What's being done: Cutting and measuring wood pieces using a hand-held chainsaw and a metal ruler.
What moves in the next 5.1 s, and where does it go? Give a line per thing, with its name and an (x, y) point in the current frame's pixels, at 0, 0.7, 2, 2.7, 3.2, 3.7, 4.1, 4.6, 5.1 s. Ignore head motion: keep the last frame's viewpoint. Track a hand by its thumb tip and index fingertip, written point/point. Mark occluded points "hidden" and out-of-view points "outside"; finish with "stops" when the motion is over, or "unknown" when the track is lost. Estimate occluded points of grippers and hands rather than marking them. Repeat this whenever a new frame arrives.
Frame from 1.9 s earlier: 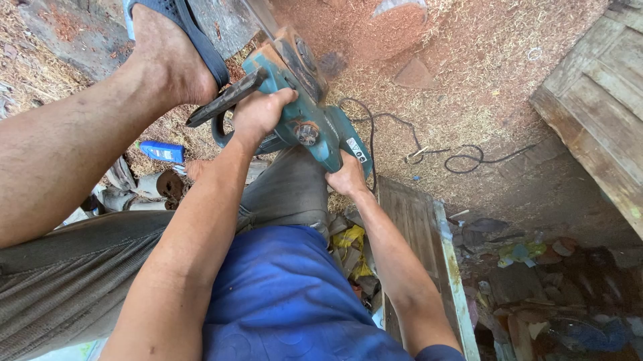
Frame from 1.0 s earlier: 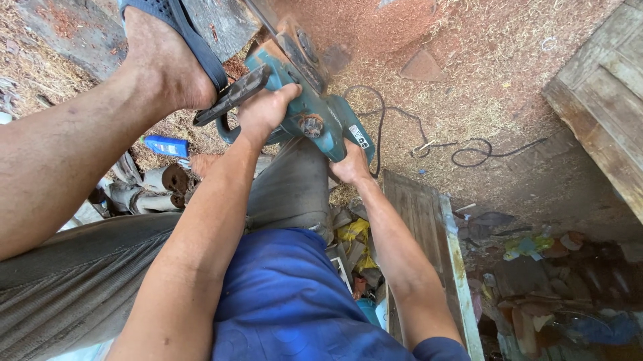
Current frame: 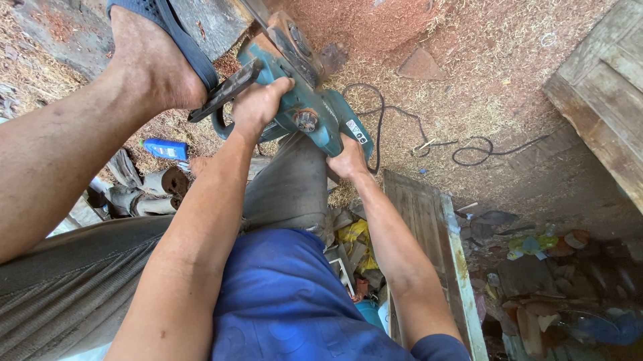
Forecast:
teal electric chainsaw: (296, 90) (298, 87) (318, 77) (414, 137) (421, 140) (301, 8) outside outside outside
reddish wood block with grey bark: (216, 22) (216, 22) (216, 22) outside outside outside outside outside outside
left hand: (291, 83)/(282, 87) (293, 78)/(278, 84) (334, 103)/(311, 100) (244, 35)/outside (150, 55)/outside outside (54, 98)/(70, 38) (34, 137)/(63, 70) (21, 142)/(98, 78)
right hand: (332, 157)/(331, 142) (332, 156)/(332, 137) (325, 186)/(330, 176) (421, 145)/(416, 152) (428, 153)/(421, 161) (342, 42)/(325, 50) outside outside (38, 198)/outside

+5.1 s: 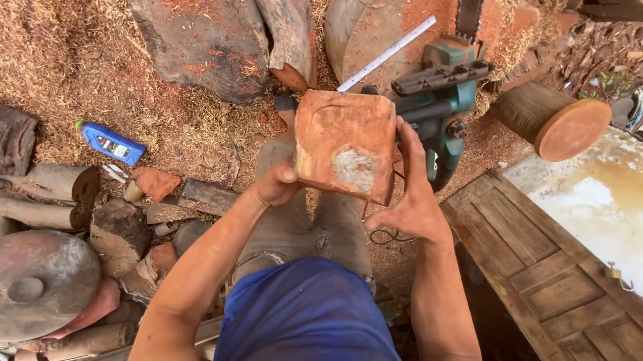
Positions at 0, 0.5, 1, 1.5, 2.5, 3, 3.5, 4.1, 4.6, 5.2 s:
reddish wood block with grey bark: (345, 145) (357, 196) (395, 241) (405, 238) (405, 233) (405, 244) (412, 246) (419, 248) (417, 246) (402, 240)
metal ruler: (387, 54) (387, 54) (387, 54) (314, 24) (387, 285) (415, 346) (410, 332) (402, 319) (402, 319) (403, 346)
left hand: (292, 172)/(327, 139) (299, 133)/(312, 139) (291, 70)/(288, 25) (269, 47)/(270, 42) (290, 215)/(290, 214) (326, 253)/(325, 244) (328, 252)/(329, 246) (331, 253)/(333, 247) (332, 254)/(335, 249) (322, 247)/(322, 242)
right hand: (363, 234)/(406, 123) (389, 236)/(403, 176) (419, 276)/(412, 241) (427, 280)/(418, 242) (411, 285)/(426, 252) (416, 304)/(430, 261) (417, 305)/(424, 260) (421, 307)/(428, 261) (420, 305)/(426, 259) (413, 297)/(425, 260)

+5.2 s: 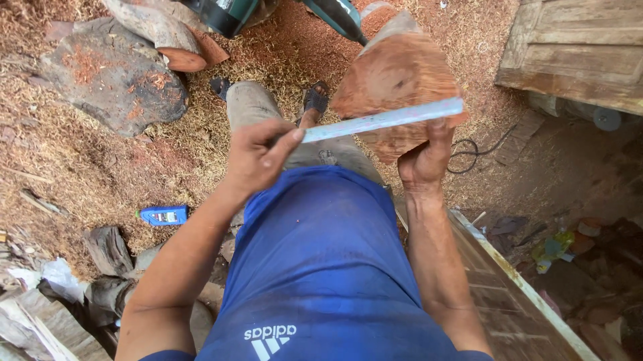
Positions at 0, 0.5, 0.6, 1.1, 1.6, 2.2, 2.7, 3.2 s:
teal electric chainsaw: (236, 12) (236, 12) (236, 12) (236, 12) (236, 12) (236, 12) (236, 12) outside
reddish wood block with grey bark: (397, 88) (356, 125) (358, 124) (368, 119) (341, 94) (206, 51) (181, 17) outside
metal ruler: (380, 121) (339, 134) (339, 134) (341, 129) (224, 58) outside outside outside
left hand: (300, 134)/(301, 134) (283, 105)/(275, 97) (284, 102)/(278, 94) (281, 102)/(272, 96) (263, 115)/(279, 117) (140, 47)/(152, 58) (114, 6)/(138, 0) outside
right hand: (433, 121)/(438, 89) (402, 135)/(408, 94) (403, 136)/(408, 95) (402, 130)/(405, 89) (374, 115)/(359, 87) (182, 3)/outside outside outside

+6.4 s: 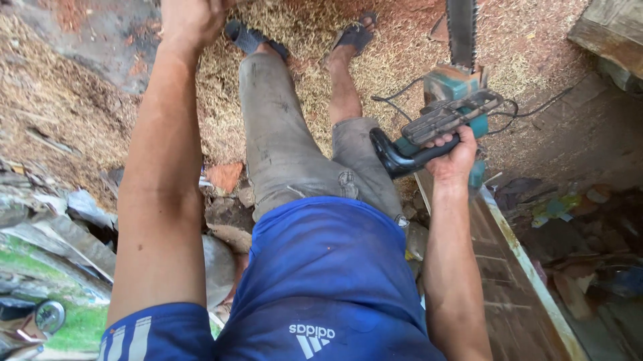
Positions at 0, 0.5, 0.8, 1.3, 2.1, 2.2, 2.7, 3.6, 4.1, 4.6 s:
teal electric chainsaw: (454, 105) (470, 95) (461, 65) (519, 8) outside outside outside outside outside outside
left hand: outside (316, 6)/(292, 20) (472, 98)/(426, 76) (488, 26)/(435, 33) (489, 2)/(435, 3) (489, 4)/outside outside outside outside/(420, 15) outside/(425, 11)
right hand: (459, 124)/(454, 130) (442, 120)/(431, 114) (417, 111)/(398, 91) (488, 130)/(528, 97) (442, 99)/(447, 87) (442, 97)/(448, 87) (443, 95)/(449, 88) (435, 98)/(439, 90) (438, 97)/(442, 87) (445, 97)/(445, 89)

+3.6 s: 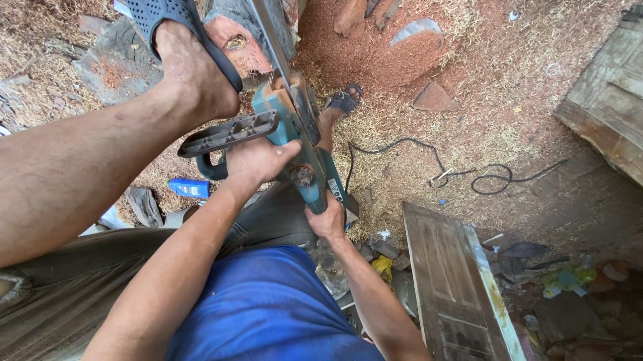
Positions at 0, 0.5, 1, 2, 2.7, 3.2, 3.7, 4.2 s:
left hand: (298, 147)/(271, 136) (296, 144)/(271, 145) (296, 144)/(273, 143) (290, 138)/(275, 141) stops
right hand: (308, 206)/(317, 197) (312, 205)/(320, 195) (315, 208)/(321, 198) (318, 212)/(325, 199) (319, 215)/(327, 204) (320, 200)/(324, 189) (317, 198)/(320, 178) (322, 206)/(325, 189)

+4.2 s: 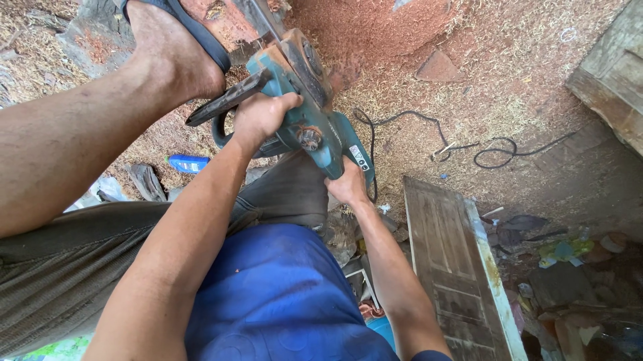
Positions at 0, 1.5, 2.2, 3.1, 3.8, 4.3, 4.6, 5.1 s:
teal electric chainsaw: (298, 102) (299, 95) (298, 93) (296, 90) (296, 88) stops
left hand: (300, 99)/(285, 108) (302, 92)/(284, 102) (303, 92)/(289, 97) (296, 85)/(283, 101) (300, 84)/(283, 94) stops
right hand: (329, 179)/(333, 161) (330, 170)/(333, 153) (327, 168)/(331, 151) (329, 170)/(332, 155) (327, 164)/(331, 148) stops

